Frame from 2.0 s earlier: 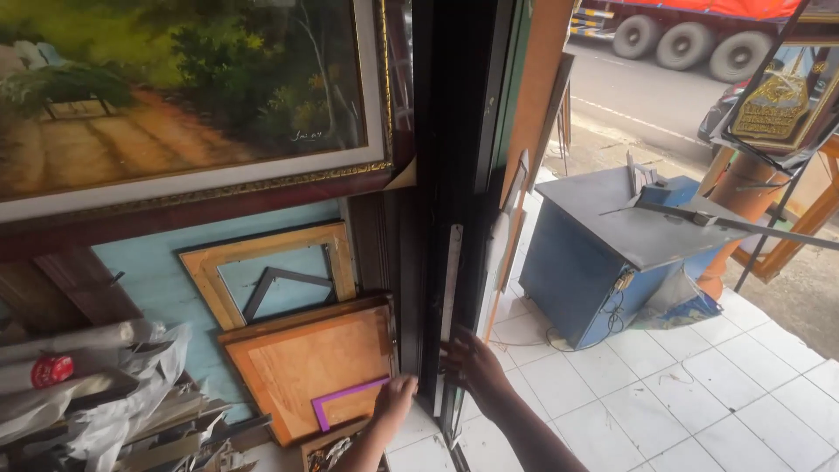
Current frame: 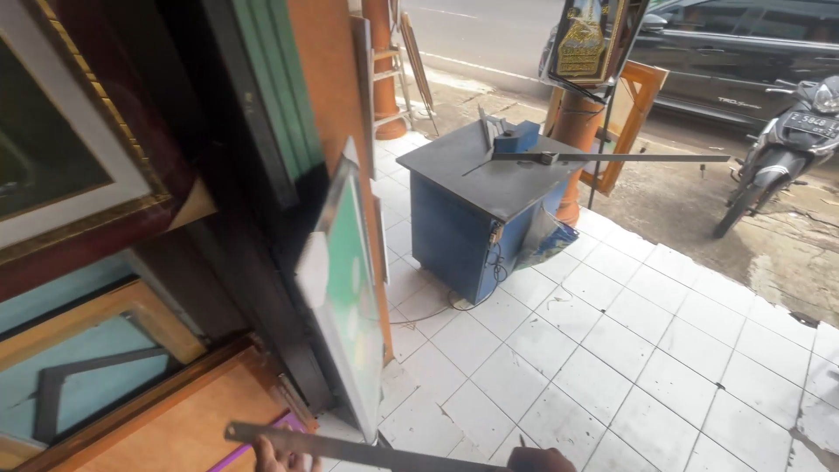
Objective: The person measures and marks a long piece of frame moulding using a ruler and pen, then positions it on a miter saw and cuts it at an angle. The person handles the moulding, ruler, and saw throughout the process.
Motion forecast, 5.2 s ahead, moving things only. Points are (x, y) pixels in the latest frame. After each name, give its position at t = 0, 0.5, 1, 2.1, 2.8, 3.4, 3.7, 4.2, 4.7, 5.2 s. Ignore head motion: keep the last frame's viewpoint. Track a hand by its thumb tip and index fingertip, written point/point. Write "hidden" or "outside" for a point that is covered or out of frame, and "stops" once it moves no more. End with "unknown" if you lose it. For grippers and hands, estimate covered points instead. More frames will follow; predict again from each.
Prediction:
long steel ruler: (406, 460) (479, 362) (534, 288) (479, 202) (466, 194) stops
black pen: hidden hidden hidden (502, 199) (517, 169) (545, 118) (550, 115) (557, 112) (553, 152) (540, 132)
small dark metal bolt: hidden hidden hidden hidden hidden hidden (538, 129) (551, 114) (538, 159) (527, 148)

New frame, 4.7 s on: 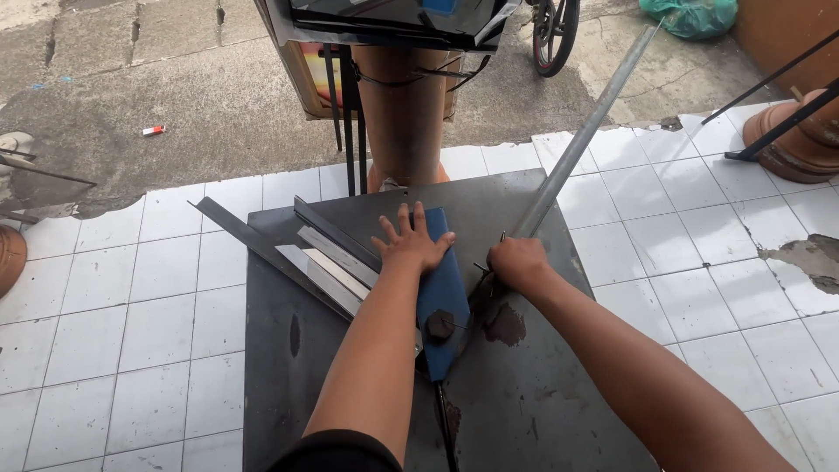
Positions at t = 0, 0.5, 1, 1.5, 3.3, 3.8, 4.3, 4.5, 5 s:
black pen: (501, 241) (558, 310) outside outside hidden outside outside outside outside
sliding miter saw table with blue guard: (433, 361) (435, 382) (430, 394) stops
small dark metal bolt: (482, 270) (490, 308) (490, 308) hidden hidden hidden hidden hidden hidden
left hand: (450, 232)/(417, 207) (452, 252)/(417, 224) outside outside outside outside outside outside outside
right hand: (499, 269)/(502, 267) (548, 308)/(543, 304) outside outside unknown

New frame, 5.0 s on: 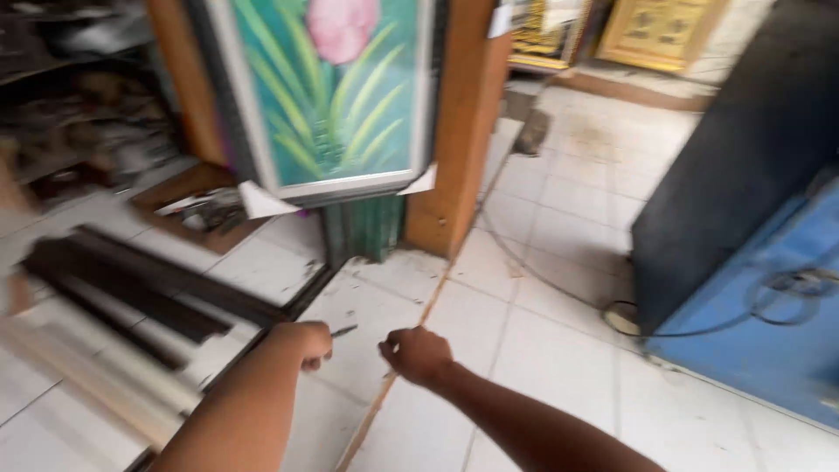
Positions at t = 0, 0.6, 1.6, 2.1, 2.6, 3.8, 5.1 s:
black pen: (340, 333) (48, 443) (118, 413) (113, 418) (118, 401) outside outside
gold-edged frame moulding: (72, 387) (72, 387) (72, 387) (116, 448) (123, 405) (582, 333) outside
long cream frame moulding: hidden hidden (137, 393) (174, 427) (177, 400) (519, 449) outside
shorter cream frame moulding: (125, 408) (125, 408) (125, 408) (160, 433) (169, 401) (530, 443) outside
left hand: (329, 351)/(327, 360) (65, 464)/(75, 469) (103, 444)/(115, 447) (106, 446)/(129, 448) (128, 396)/(145, 403) outside outside
right hand: (385, 338)/(392, 345) (192, 388)/(198, 382) (180, 432)/(209, 410) (172, 470)/(195, 421) (212, 429)/(219, 390) outside outside

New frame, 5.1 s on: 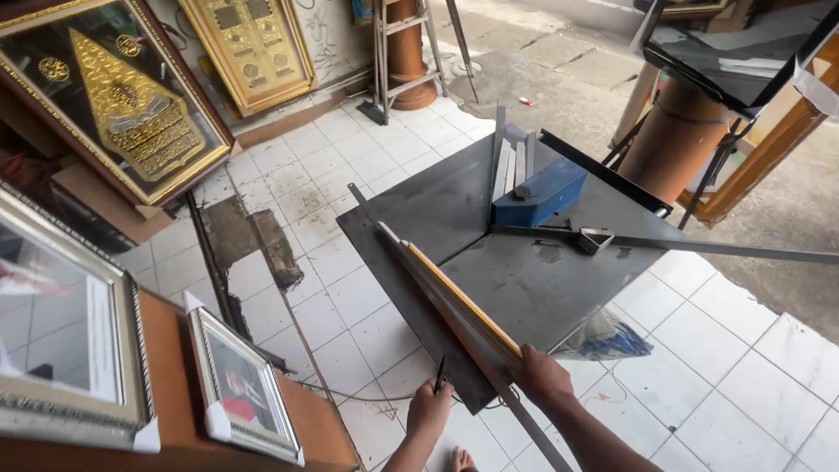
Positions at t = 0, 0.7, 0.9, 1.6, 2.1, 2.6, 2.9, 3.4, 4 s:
black pen: (439, 376) hidden hidden hidden hidden (439, 267) stops
gold-edged frame moulding: (472, 309) (497, 301) (505, 241) (451, 219) (477, 203) (469, 183) (482, 175) (488, 170) (489, 170)
long cream frame moulding: (465, 319) (488, 344) (481, 327) stops
left hand: (447, 387)/(451, 399) (445, 330)/(461, 327) (463, 313)/(473, 305) (450, 218)/(456, 215) (452, 217)/(466, 202) (451, 234)/(467, 220) (466, 228)/(481, 214) (471, 229)/(487, 208) (468, 227)/(486, 208)
right hand: (507, 371)/(525, 368) (505, 316)/(520, 320) (509, 277)/(519, 285) (488, 254)/(502, 239) (466, 261)/(479, 261) (483, 261)/(496, 254) (506, 270)/(533, 275) (505, 269)/(534, 276) unknown

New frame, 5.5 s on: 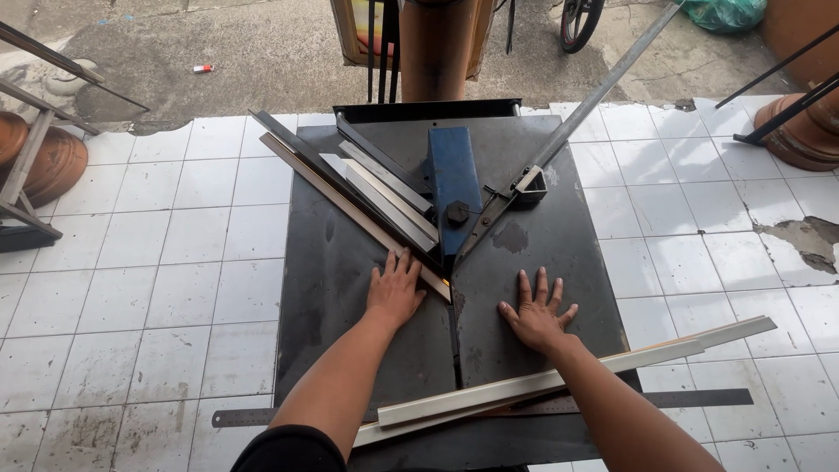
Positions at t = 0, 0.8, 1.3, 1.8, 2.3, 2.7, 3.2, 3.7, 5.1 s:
long steel ruler: (498, 409) (498, 409) (498, 409) (498, 409) (498, 409) (492, 408) (489, 408) (471, 323) (575, 254)
gold-edged frame moulding: (357, 218) (394, 382) (455, 308) (494, 447) (477, 431) (463, 449) (455, 443) (495, 390) (518, 340)
shorter cream frame moulding: (540, 383) (540, 383) (540, 383) (541, 383) (536, 358) stops
left hand: (420, 293)/(415, 266) (541, 324)/(517, 326) (419, 177)/(444, 200) (353, 425)/(373, 415) (358, 416)/(380, 408) (356, 440)/(388, 427) (351, 447)/(381, 433) (359, 393)/(392, 378) (388, 338)/(430, 330)
right hand: (503, 301)/(523, 272) (559, 286)/(539, 293) (578, 320)/(532, 314) (535, 398)/(523, 371) (520, 369)/(508, 347) (509, 415)/(503, 401) (506, 409)/(502, 398) (492, 343)/(493, 327) (635, 254)/(635, 259)

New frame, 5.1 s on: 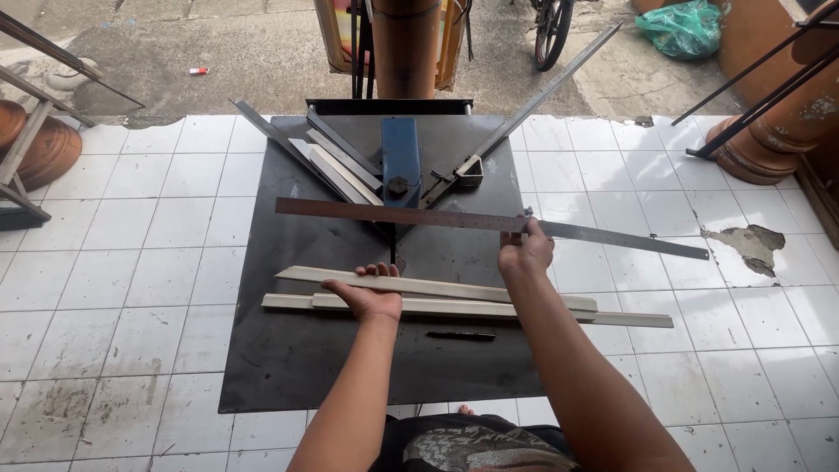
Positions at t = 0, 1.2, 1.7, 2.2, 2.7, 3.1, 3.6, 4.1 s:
long steel ruler: (492, 223) (380, 349) (379, 344) (426, 313) (556, 328) (521, 314) (542, 315) (543, 321)
black pen: (460, 336) (460, 336) (437, 305) (416, 278) (438, 272) (436, 282) (459, 284) (464, 291)
gold-edged frame moulding: (435, 288) (387, 341) (379, 334) (405, 307) (416, 295) (416, 289) (422, 290) (432, 289)
left hand: (324, 282)/(361, 277) (290, 308)/(306, 313) (288, 306)/(305, 311) (317, 262)/(334, 268) (326, 264)/(351, 266) (332, 256)/(348, 252) (331, 262)/(356, 263) (331, 256)/(351, 256)
right hand: (537, 221)/(542, 229) (452, 303)/(455, 314) (437, 302)/(440, 296) (443, 330)/(427, 303) (447, 314)/(457, 298) (463, 308)/(457, 303) (479, 304)/(493, 319) (490, 312)/(504, 326)

